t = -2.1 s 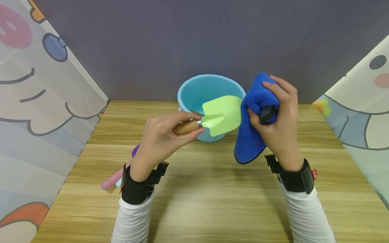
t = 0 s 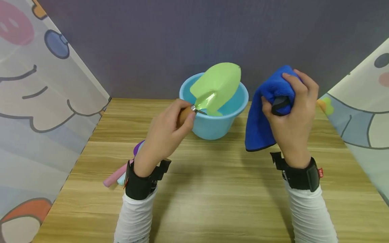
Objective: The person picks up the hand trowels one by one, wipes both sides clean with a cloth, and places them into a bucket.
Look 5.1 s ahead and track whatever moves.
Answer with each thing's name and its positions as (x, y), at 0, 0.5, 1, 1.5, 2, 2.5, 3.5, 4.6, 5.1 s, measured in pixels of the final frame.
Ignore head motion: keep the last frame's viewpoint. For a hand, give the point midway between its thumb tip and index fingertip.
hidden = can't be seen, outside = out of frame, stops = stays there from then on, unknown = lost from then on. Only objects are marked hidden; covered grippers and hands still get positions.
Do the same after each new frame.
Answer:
green trowel with wooden handle: (210, 97) (216, 102) (217, 104) (217, 112) hidden hidden (210, 110) stops
blue cloth with black trim: (268, 108) (273, 106) (285, 105) (256, 118) (230, 123) (229, 124) (230, 124) (231, 120) (232, 121)
left hand: (192, 112) (196, 114) (200, 116) (204, 119) (203, 118) (204, 119) (205, 119) (198, 116) (196, 116)
right hand: (279, 84) (290, 84) (301, 90) (252, 116) (212, 128) (214, 126) (216, 124) (225, 116) (229, 115)

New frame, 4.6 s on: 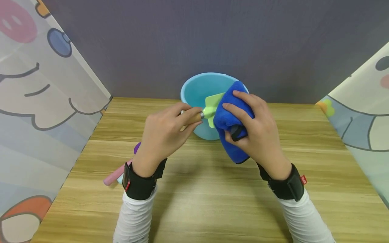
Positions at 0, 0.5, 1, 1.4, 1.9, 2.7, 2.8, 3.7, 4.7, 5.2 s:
green trowel with wooden handle: (210, 111) (210, 111) (211, 110) (211, 109) (212, 110) (214, 110) (214, 110) (209, 99) (214, 111) (216, 114)
blue cloth with black trim: (233, 121) (234, 122) (237, 122) (244, 121) (247, 120) (254, 118) (254, 118) (263, 115) (263, 116) (263, 118)
right hand: (227, 117) (230, 116) (234, 112) (242, 108) (246, 105) (252, 102) (253, 101) (264, 98) stops

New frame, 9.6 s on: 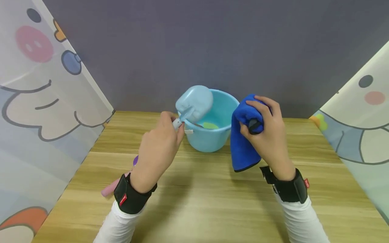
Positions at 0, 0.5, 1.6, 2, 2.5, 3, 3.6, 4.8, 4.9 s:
blue cloth with black trim: (246, 132) (245, 119) (218, 128) (219, 133) (222, 133) (222, 133) (219, 131) (227, 127) (227, 129)
wide light blue trowel: (190, 110) (203, 107) (196, 129) (201, 130) (202, 129) (203, 129) (199, 127) (203, 119) (203, 118)
left hand: (174, 123) (187, 122) (196, 132) (199, 133) (201, 133) (201, 133) (196, 131) (190, 127) (190, 126)
right hand: (247, 112) (246, 107) (210, 132) (215, 130) (221, 126) (220, 123) (212, 133) (224, 124) (224, 123)

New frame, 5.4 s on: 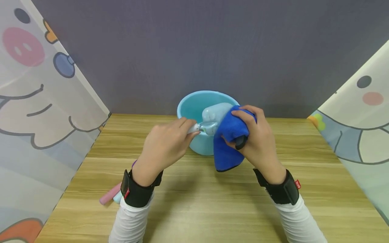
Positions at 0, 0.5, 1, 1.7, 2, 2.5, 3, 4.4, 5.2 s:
blue cloth with black trim: (231, 136) (230, 138) (233, 138) (238, 133) (249, 127) (236, 130) (217, 141) (223, 135) (229, 132)
wide light blue trowel: (209, 124) (209, 123) (209, 123) (210, 120) (206, 120) (209, 126) (197, 136) (205, 130) (206, 127)
left hand: (193, 131) (192, 130) (192, 132) (194, 128) (191, 128) (194, 136) (195, 140) (194, 137) (192, 134)
right hand: (231, 126) (234, 126) (236, 125) (244, 119) (255, 112) (233, 129) (208, 143) (218, 136) (227, 129)

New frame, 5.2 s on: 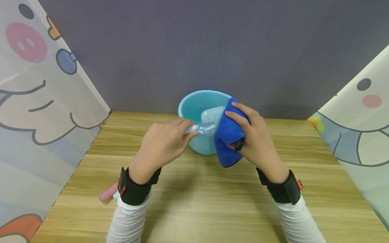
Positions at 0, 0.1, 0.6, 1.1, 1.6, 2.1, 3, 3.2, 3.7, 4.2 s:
blue cloth with black trim: (230, 132) (231, 132) (232, 132) (234, 132) (235, 131) (241, 128) (247, 125) (251, 124) (253, 126) (241, 135)
wide light blue trowel: (207, 126) (207, 125) (207, 125) (207, 124) (207, 123) (208, 121) (208, 112) (207, 112) (205, 112) (209, 122)
left hand: (193, 133) (194, 133) (192, 133) (191, 132) (192, 131) (193, 129) (189, 122) (188, 121) (187, 119) (190, 123)
right hand: (228, 129) (229, 128) (233, 127) (236, 124) (237, 121) (244, 116) (254, 111) (260, 109) (259, 111) (243, 127)

